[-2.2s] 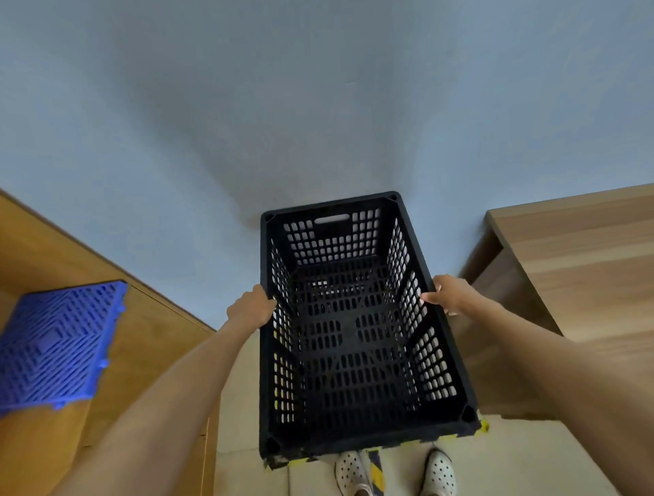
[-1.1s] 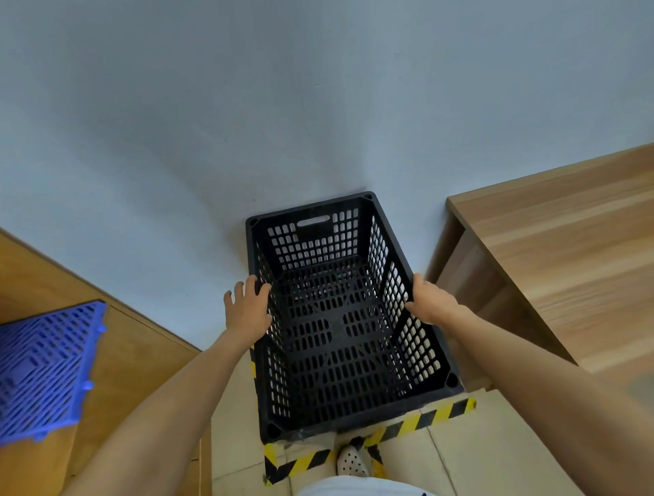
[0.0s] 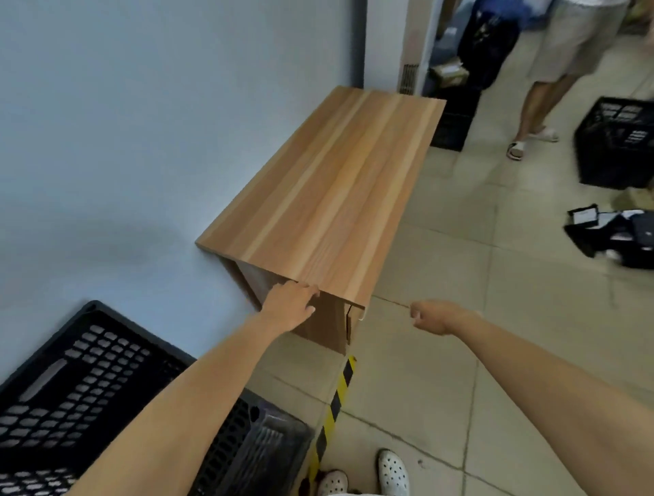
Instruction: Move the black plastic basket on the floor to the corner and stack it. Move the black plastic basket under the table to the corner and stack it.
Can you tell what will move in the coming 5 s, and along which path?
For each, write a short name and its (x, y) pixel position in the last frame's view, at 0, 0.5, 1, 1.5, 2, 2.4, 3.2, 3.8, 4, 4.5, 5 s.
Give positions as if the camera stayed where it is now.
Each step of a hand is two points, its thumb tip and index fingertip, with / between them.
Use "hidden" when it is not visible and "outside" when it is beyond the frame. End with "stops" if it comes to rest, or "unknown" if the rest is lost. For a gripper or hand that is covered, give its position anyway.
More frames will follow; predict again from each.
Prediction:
left hand: (314, 303)/(316, 291) (359, 351)/(368, 346) (534, 406)/(546, 401) outside outside outside outside outside outside outside outside
right hand: (417, 320)/(418, 316) (457, 398)/(457, 390) outside outside outside outside outside outside outside outside outside

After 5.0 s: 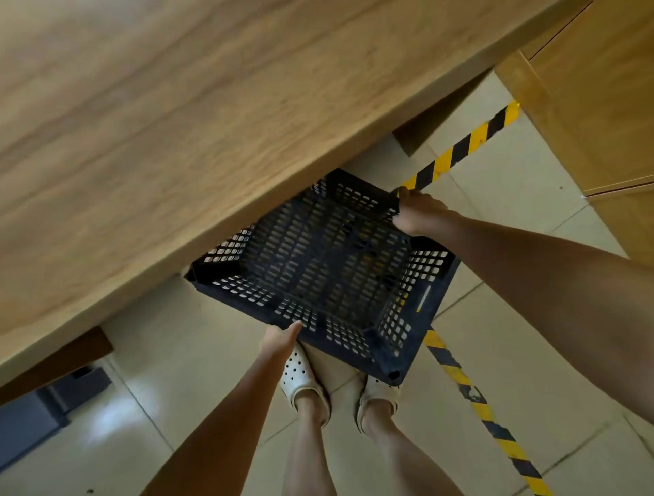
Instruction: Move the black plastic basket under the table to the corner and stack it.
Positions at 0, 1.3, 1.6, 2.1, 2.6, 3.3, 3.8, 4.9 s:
black plastic basket: (325, 271) (388, 336) (429, 339) (494, 370) outside outside outside hidden
left hand: (299, 320)/(287, 324) (320, 380)/(316, 373) (379, 346)/(358, 327) (594, 325)/(564, 302) outside unknown
right hand: (396, 214)/(401, 194) (524, 312)/(532, 299) (631, 391)/(629, 387) outside outside unknown

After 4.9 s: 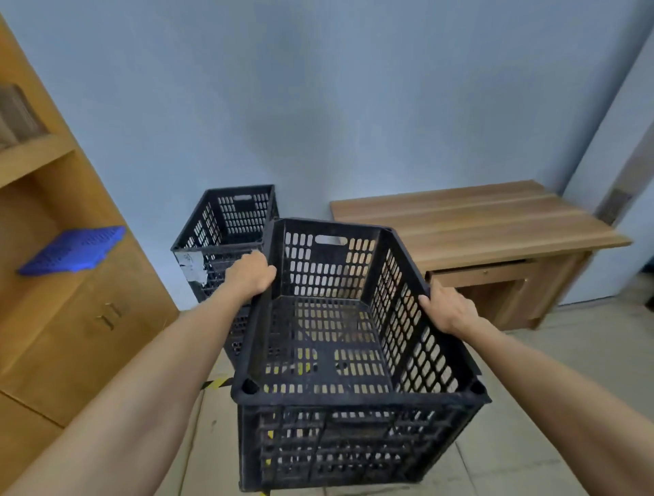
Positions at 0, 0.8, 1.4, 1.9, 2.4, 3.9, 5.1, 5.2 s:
black plastic basket: (345, 346) (324, 197) (245, 174) (227, 176) (224, 179) (207, 186) (214, 184) (214, 184)
left hand: (268, 268)/(258, 271) (264, 146)/(256, 146) (194, 131)/(189, 131) (180, 139)/(174, 139) (177, 145)/(169, 145) (160, 162)/(156, 146) (174, 159)/(167, 147) (175, 158)/(166, 147)
right hand: (422, 293)/(432, 292) (377, 162)/(383, 168) (292, 146)/(299, 152) (268, 141)/(277, 148) (268, 143)/(267, 147) (250, 150)/(257, 146) (256, 151)/(263, 146) (253, 152)/(264, 144)

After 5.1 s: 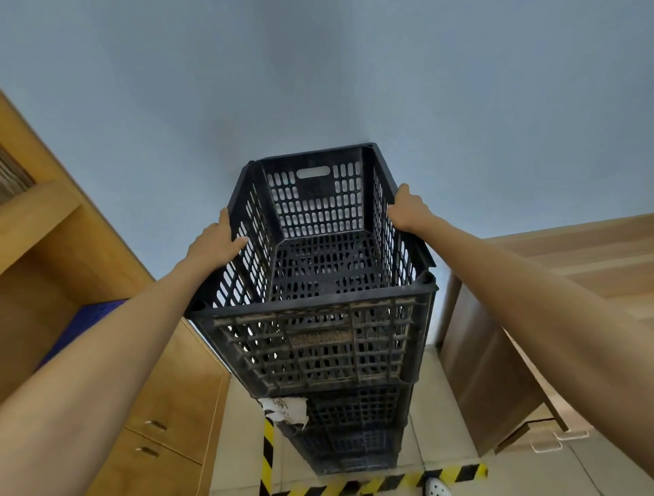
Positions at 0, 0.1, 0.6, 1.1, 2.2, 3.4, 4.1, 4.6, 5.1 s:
black plastic basket with torn white label: (342, 407) (342, 407) (342, 407) (342, 407) (342, 407) (379, 350) (396, 365) (392, 356) (375, 364)
black plastic basket: (319, 276) (319, 276) (325, 275) (331, 265) (381, 242) (400, 249) (414, 261) (405, 258) (391, 250)
black plastic basket: (347, 440) (347, 440) (347, 440) (347, 440) (347, 440) (508, 350) (524, 397) (510, 383) (499, 359)
black plastic basket: (354, 463) (354, 463) (354, 463) (354, 463) (354, 463) (533, 369) (550, 424) (533, 406) (523, 375)
left hand: (247, 237)/(231, 212) (249, 235)/(230, 212) (313, 204)/(292, 199) (366, 205)/(349, 219) (418, 216)/(389, 233) (418, 236)/(402, 265) (442, 241)/(416, 275) (400, 271)/(392, 245) (355, 297)/(355, 275)
right hand: (395, 209)/(401, 196) (388, 210)/(399, 190) (381, 172)/(380, 164) (365, 180)/(360, 189) (406, 195)/(373, 189) (407, 221)/(407, 209) (434, 227)/(429, 213) (441, 213)/(406, 201) (419, 217)/(417, 207)

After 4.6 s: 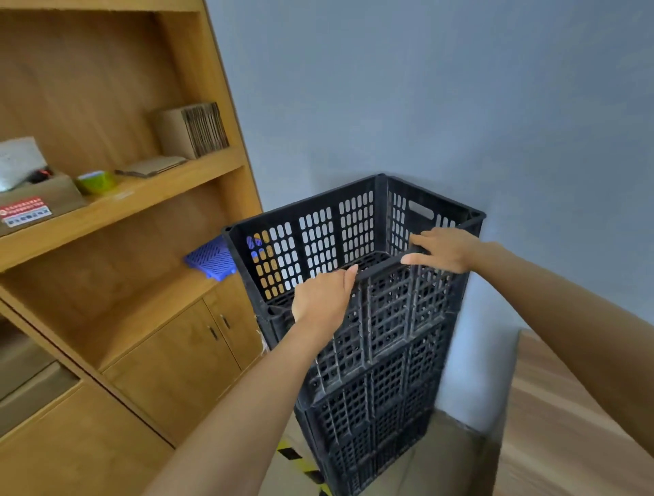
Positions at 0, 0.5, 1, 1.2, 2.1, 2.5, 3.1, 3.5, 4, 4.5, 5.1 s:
black plastic basket with torn white label: (373, 380) (363, 373) (344, 373) (336, 371) (330, 405) (338, 428) (318, 400) (310, 371) (322, 364) (349, 364) (341, 356)
black plastic basket: (356, 281) (350, 269) (332, 267) (325, 269) (323, 296) (337, 314) (322, 295) (315, 269) (327, 259) (355, 262) (345, 254)
black plastic basket: (372, 430) (370, 418) (348, 416) (340, 416) (329, 449) (336, 474) (315, 442) (307, 411) (315, 403) (340, 405) (334, 393)
black plastic basket: (374, 460) (387, 434) (350, 427) (327, 431) (289, 483) outside (267, 459) (256, 411) (269, 398) (303, 402) (297, 387)
left hand: (332, 284)/(343, 264) (297, 285)/(309, 272) (283, 268)/(276, 286) (293, 266)/(277, 287) (280, 275)/(260, 298) (284, 272)/(261, 303) (281, 251)/(256, 280) (275, 231)/(258, 253) (286, 226)/(274, 250) (313, 241)/(303, 264) (311, 227)/(297, 249)
right hand: (403, 260)/(409, 243) (384, 254)/(412, 251) (356, 259)/(391, 259) (356, 262)/(393, 261) (348, 298)/(400, 309) (342, 319)/(399, 335) (336, 296)/(380, 316) (321, 280)/(354, 284) (339, 270)/(369, 269) (380, 270)/(412, 268) (366, 261)/(396, 265)

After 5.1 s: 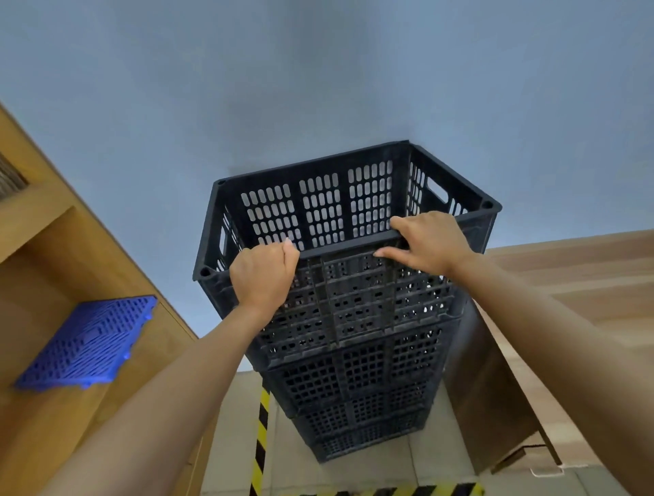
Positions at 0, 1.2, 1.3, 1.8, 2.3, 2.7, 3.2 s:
black plastic basket with torn white label: (363, 368) (326, 345) (333, 345) (334, 380) (313, 378) (313, 354) (320, 364)
black plastic basket: (345, 254) (318, 236) (321, 235) (321, 258) (310, 255) (311, 239) (314, 246)
black plastic basket: (366, 411) (332, 382) (338, 384) (339, 425) (314, 421) (314, 395) (322, 409)
black plastic basket: (370, 438) (334, 405) (341, 409) (342, 453) (313, 449) (313, 421) (323, 440)
left hand: (282, 241)/(277, 276) (251, 220)/(245, 252) (251, 227)/(245, 250) (238, 260)/(241, 278) (244, 248)/(240, 275) (249, 228)/(244, 256) (239, 257)/(245, 262)
right hand: (373, 250)/(405, 240) (336, 238)/(367, 228) (335, 236)/(364, 225) (339, 261)/(369, 251) (336, 252)/(371, 257) (333, 228)/(368, 235) (333, 237)/(366, 240)

